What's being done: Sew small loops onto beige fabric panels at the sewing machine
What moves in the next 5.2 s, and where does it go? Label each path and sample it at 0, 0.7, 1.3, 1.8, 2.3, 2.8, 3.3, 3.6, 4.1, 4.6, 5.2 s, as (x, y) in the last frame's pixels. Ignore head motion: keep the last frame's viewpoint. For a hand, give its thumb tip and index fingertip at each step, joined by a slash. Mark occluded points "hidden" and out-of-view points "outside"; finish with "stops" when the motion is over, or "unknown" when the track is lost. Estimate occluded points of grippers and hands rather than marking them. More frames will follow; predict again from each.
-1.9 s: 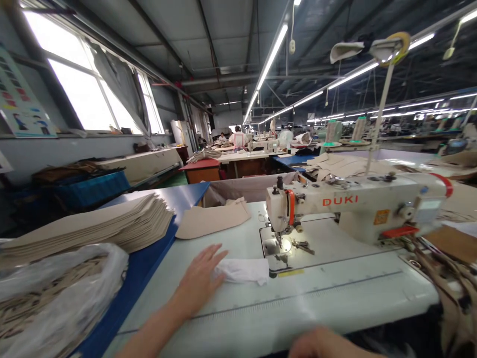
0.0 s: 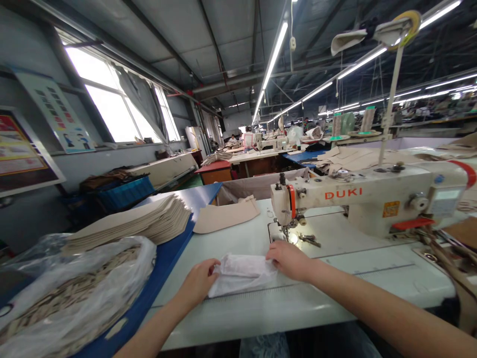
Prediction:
white wrapping sheet with gold rings: (243, 272) (255, 272) (256, 271) (253, 265) (254, 264) (252, 256) (251, 257) (252, 260) (251, 259) stops
left hand: (214, 273)/(221, 266) (218, 270)/(226, 265) (226, 266)/(234, 264) (229, 239)/(224, 245) (228, 235)/(225, 233) (237, 225)/(237, 227) (239, 217)/(241, 211) (231, 254)/(234, 252) (230, 240)/(232, 243) (236, 233)/(235, 236) (232, 235)/(227, 235)
right hand: (274, 261)/(270, 264) (289, 265)/(292, 272) (285, 265)/(285, 271) (287, 250)/(285, 260) (285, 239)/(286, 248) (285, 242)/(282, 234) (278, 265)/(266, 254) (268, 266)/(260, 262) (267, 254)/(267, 260) (265, 246)/(269, 251) (269, 241)/(275, 247)

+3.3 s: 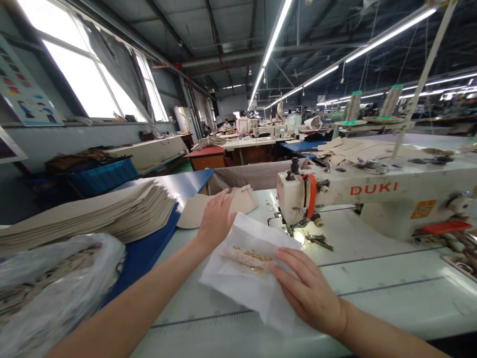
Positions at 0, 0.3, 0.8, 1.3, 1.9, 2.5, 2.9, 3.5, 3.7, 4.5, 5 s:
thin translucent tissue sheet: (246, 259) (244, 257) (243, 253) (250, 249) (248, 246) (249, 243) (249, 243) (249, 242) (250, 240) stops
left hand: (235, 212)/(237, 204) (223, 261)/(227, 258) (222, 241)/(224, 244) (231, 233)/(228, 237) (225, 235)/(219, 235) (226, 230)/(226, 235) (224, 227)/(224, 235) (226, 226)/(223, 221) (224, 221)/(222, 217) (227, 236)/(232, 215) (226, 222)/(223, 230)
right hand: (287, 278)/(271, 265) (271, 276)/(260, 269) (269, 259)/(268, 266) (267, 249)/(271, 256) (273, 245)/(280, 252) (276, 238)/(279, 246) (279, 241)/(280, 248) (273, 241)/(280, 243) (275, 241)/(279, 240) (280, 239)/(277, 234) (276, 254)/(266, 233)

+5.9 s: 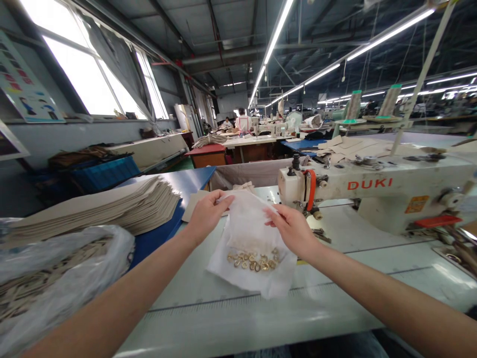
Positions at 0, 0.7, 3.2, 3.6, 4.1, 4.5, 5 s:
white wrapping sheet with gold rings: (252, 261) (252, 261) (252, 255) (257, 257) (341, 278) (368, 236) (354, 223)
left hand: (234, 197)/(231, 203) (236, 218)/(234, 206) (200, 293)/(189, 266) (222, 261)/(231, 245) (301, 255)/(312, 242) (331, 217)/(339, 208) (349, 237)/(330, 217)
right hand: (268, 213)/(261, 216) (252, 220)/(253, 217) (284, 247)/(284, 228) (284, 241)/(279, 233) (371, 258)/(355, 247) (395, 233)/(385, 223) (375, 221)/(370, 210)

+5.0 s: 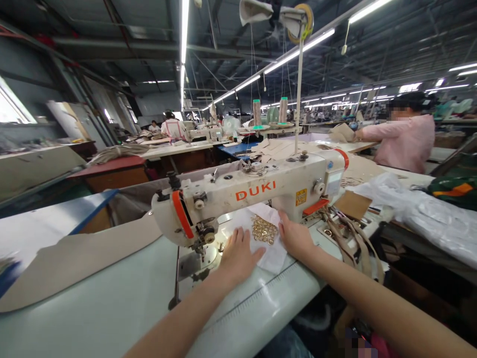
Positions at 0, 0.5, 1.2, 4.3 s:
left hand: (261, 249)/(248, 231) (262, 241)/(249, 224) outside/(223, 327) outside
right hand: (281, 225)/(279, 213) (268, 245)/(263, 237) (245, 304)/(231, 305) unknown

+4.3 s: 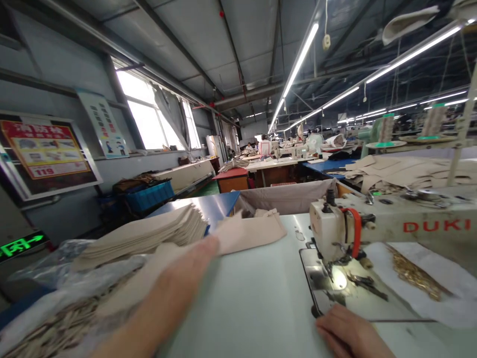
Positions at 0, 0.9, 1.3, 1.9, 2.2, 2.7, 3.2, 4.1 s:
beige fabric panel: (145, 281) (261, 339) (272, 345) (272, 345) (272, 345) (272, 345) (282, 315) (261, 324)
small beige fabric loop strip: hidden hidden hidden hidden (100, 307) hidden hidden (321, 281)
left hand: (193, 268)/(214, 240) outside (171, 305)/(178, 290) (108, 293)/(103, 306) (103, 296)/(108, 303) unknown

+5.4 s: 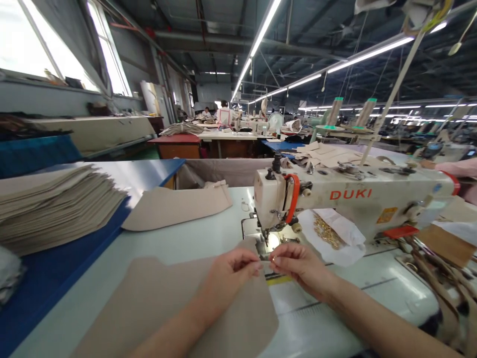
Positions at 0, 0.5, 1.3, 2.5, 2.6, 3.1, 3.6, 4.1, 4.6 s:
beige fabric panel: (183, 308) (183, 308) (183, 308) (183, 308) (183, 308) (183, 308) (183, 308) (191, 314) (192, 323)
small gold metal ring: (271, 260) (260, 254) (260, 262) (258, 261) (259, 259) (259, 260) (260, 261) (266, 260) (267, 257)
left hand: (260, 265)/(260, 266) (252, 259)/(252, 265) (260, 262)/(253, 258) (256, 266)/(249, 267) (257, 265)/(249, 266) (259, 262)/(249, 261) (255, 264)/(251, 264) (247, 276)/(253, 254) (262, 262)/(263, 270)
right hand: (275, 261)/(274, 257) (259, 256)/(263, 255) (260, 265)/(261, 264) (260, 265)/(261, 269) (260, 264)/(262, 267) (259, 262)/(263, 265) (263, 265)/(261, 270) (271, 267)/(268, 267) (266, 263)/(269, 266)

